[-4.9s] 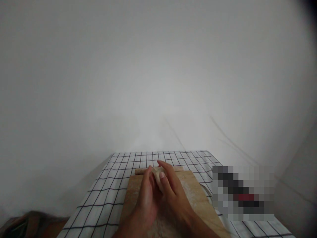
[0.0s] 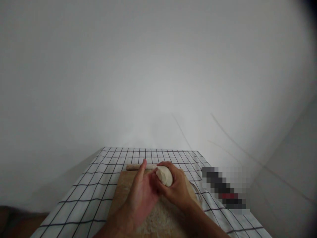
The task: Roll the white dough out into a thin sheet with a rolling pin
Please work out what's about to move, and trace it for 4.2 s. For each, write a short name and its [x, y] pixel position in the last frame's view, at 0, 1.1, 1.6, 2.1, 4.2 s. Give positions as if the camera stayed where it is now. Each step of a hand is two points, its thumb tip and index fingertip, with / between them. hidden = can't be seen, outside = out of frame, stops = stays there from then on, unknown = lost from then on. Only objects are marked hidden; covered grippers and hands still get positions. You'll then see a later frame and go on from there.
white dough ball: [164, 177] [150, 180] [160, 178] hidden [157, 183]
right hand: [155, 177]/[157, 169] [152, 172]/[149, 161] [163, 164]/[157, 166] unknown

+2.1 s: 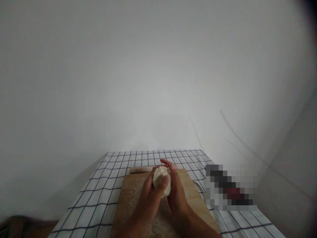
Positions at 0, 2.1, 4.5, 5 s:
white dough ball: hidden [159, 184] [158, 195] [158, 191]

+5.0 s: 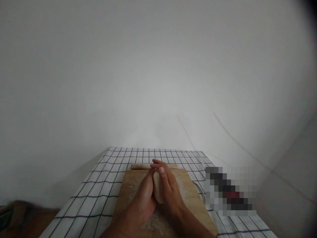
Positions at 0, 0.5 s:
right hand: [161, 170]/[151, 167] [143, 211]/[143, 172]

